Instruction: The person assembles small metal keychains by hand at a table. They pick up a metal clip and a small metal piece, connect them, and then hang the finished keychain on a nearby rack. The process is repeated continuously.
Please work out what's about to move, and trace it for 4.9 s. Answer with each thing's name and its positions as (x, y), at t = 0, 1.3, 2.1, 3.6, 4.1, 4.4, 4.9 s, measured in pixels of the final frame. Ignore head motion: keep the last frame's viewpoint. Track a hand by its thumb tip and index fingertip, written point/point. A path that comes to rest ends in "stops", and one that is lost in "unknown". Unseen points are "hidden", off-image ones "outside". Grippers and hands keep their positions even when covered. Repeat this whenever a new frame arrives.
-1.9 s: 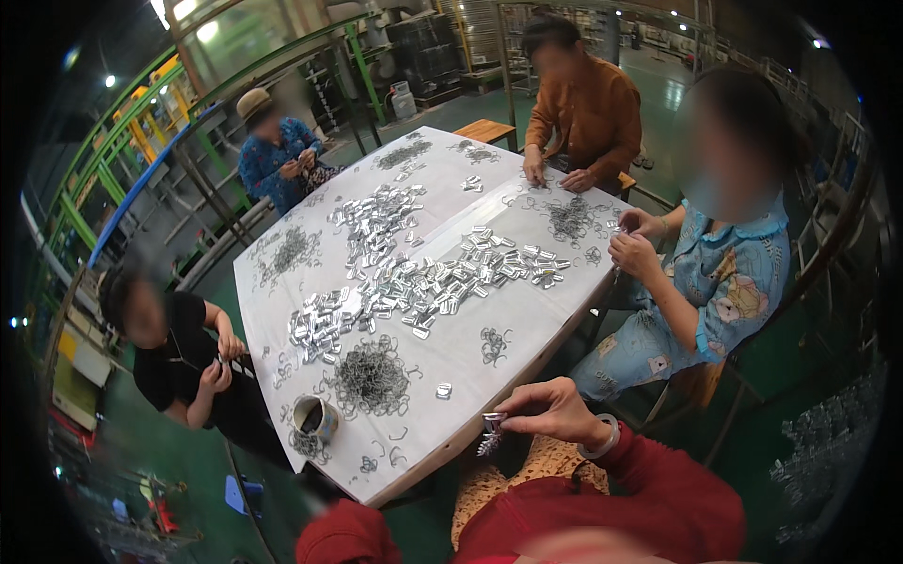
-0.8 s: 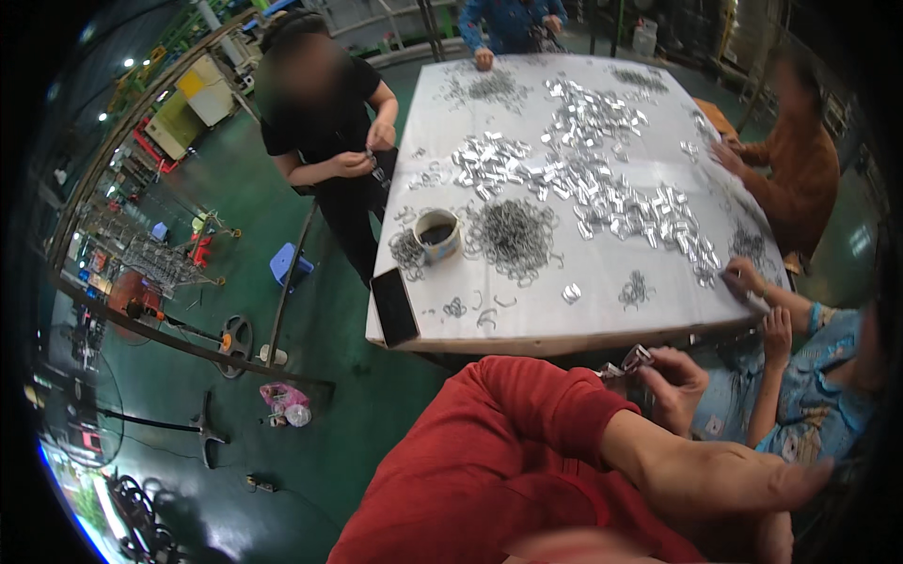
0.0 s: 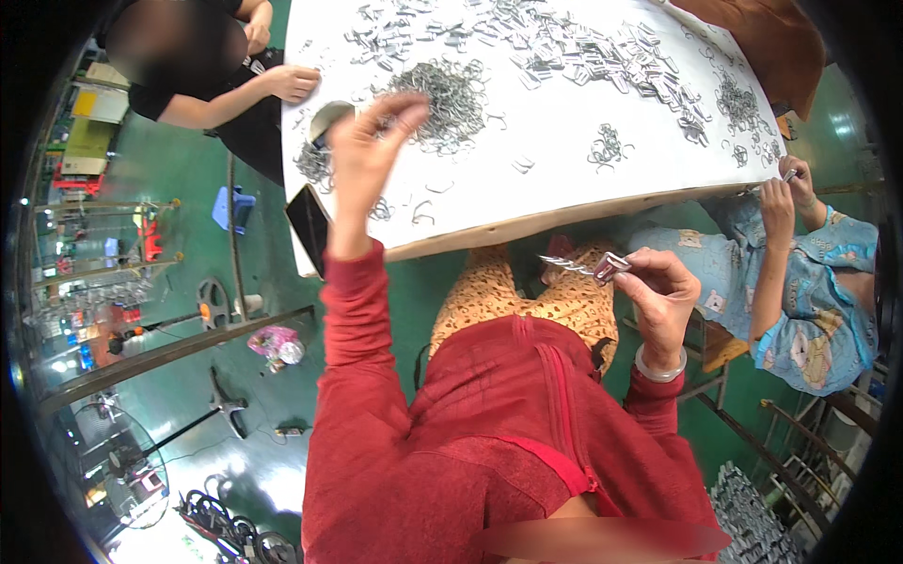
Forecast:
chain of linked metal clips: (584, 266) (555, 273) (581, 257) (577, 245) (599, 231) (573, 244) (577, 240)
flat silver metal clip: hidden hidden hidden (575, 98) (609, 216) (601, 226) (597, 235)
left hand: (422, 125)/(407, 104) (404, 119)/(401, 119) (505, 163)/(513, 158) (564, 249)/(573, 240) (581, 243)/(591, 235) (566, 253)/(565, 224) (468, 133)/(467, 129)
right hand: (619, 278)/(630, 259) (609, 281)/(623, 264) (615, 249)/(622, 232) (580, 98)/(574, 90) (617, 230)/(623, 207) (609, 238)/(618, 220) (606, 248)/(614, 231)

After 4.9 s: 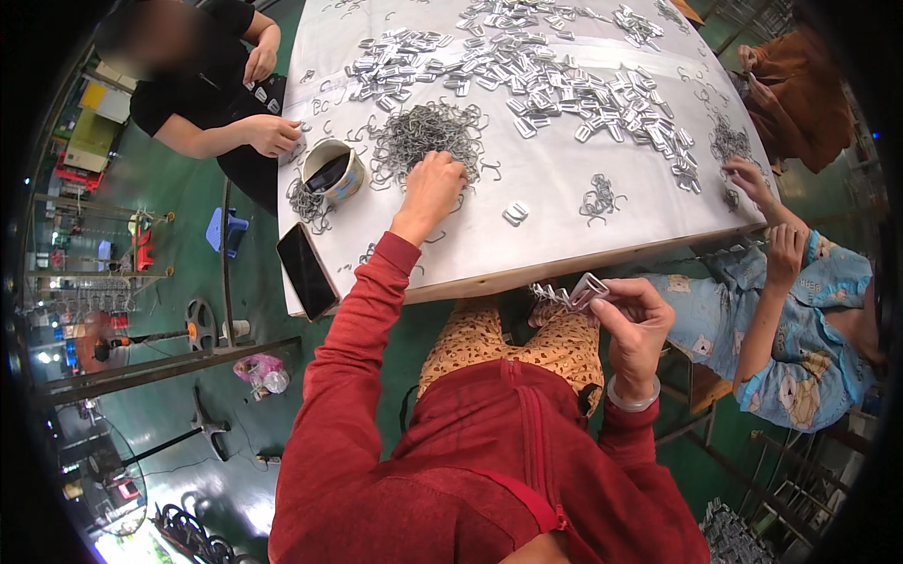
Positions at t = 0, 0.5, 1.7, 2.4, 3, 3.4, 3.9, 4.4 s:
chain of linked metal clips: (567, 295) (564, 311) (568, 319) (581, 288) (555, 302) (564, 298) (584, 297) (567, 303)
flat silver metal clip: hidden hidden (580, 131) (598, 273) (585, 288) (589, 283) hidden hidden
small wire hook: hidden hidden hidden hidden hidden (491, 172) (608, 267) (584, 287)
left hand: (462, 178)/(460, 173) (511, 216)/(513, 213) (559, 325)/(564, 316) (574, 304)/(579, 294) (472, 195)/(467, 195) (483, 184)/(481, 178) (591, 284)/(596, 268) (564, 296)/(571, 288)
right hand: (595, 303)/(604, 286) (593, 307)/(596, 291) (572, 135)/(584, 128) (606, 287)/(612, 262) (594, 299)/(598, 278) (601, 291)/(603, 271) (609, 284)/(611, 263) (604, 174)/(595, 164)

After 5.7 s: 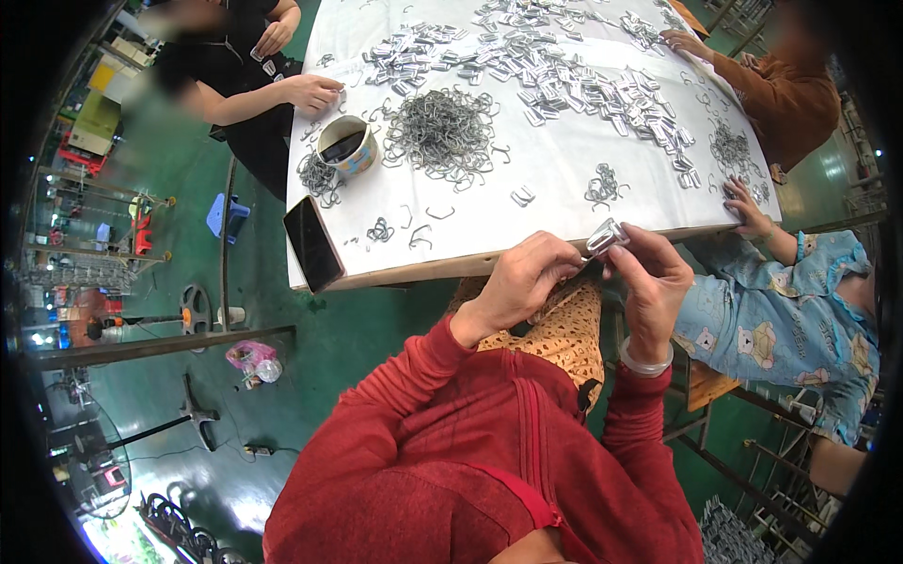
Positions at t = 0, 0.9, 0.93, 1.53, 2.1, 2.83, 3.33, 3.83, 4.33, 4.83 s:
chain of linked metal clips: (581, 265) (564, 276) (563, 277) (547, 269) (597, 258) (729, 545) outside outside outside hidden
flat silver metal clip: (605, 237) (591, 256) (589, 256) hidden hidden hidden hidden hidden hidden hidden
left hand: (570, 272)/(575, 261) (449, 145)/(448, 142) (446, 147)/(444, 144) (570, 264)/(569, 251) (715, 257)/(724, 263) (627, 279)/(628, 280) (617, 253)/(625, 249) (618, 255)/(627, 253) (623, 259)/(630, 254) (530, 388)/(527, 362)
right hand: (610, 253)/(619, 227) (600, 266)/(603, 243) (599, 266)/(600, 244) (588, 270)/(590, 256) (698, 288)/(709, 274) unknown

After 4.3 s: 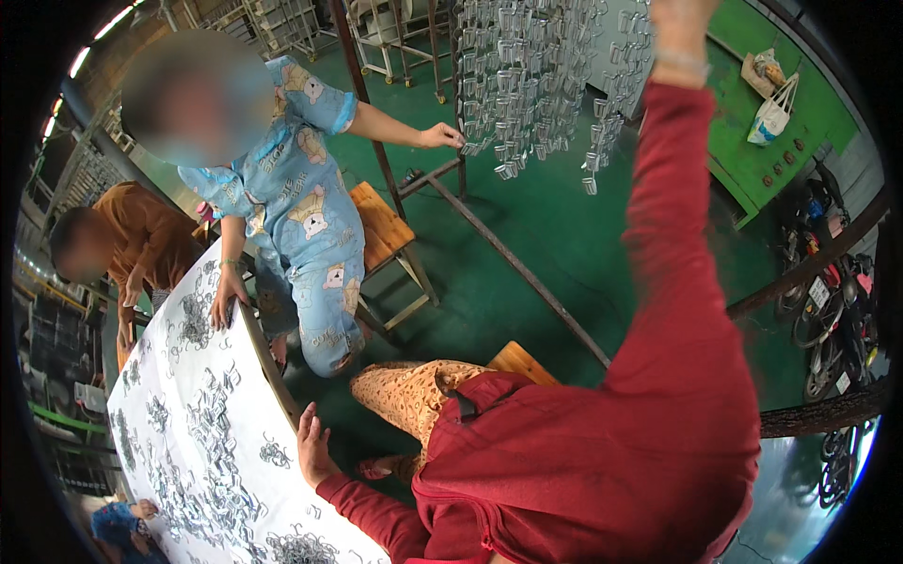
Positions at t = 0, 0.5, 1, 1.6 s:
left hand: (316, 418)/(312, 406) (431, 478)/(417, 482) (339, 557)/(337, 557) (293, 542)/(292, 542)
right hand: outside (228, 295)/(192, 259) (246, 346)/(216, 332) (264, 341)/(255, 348)

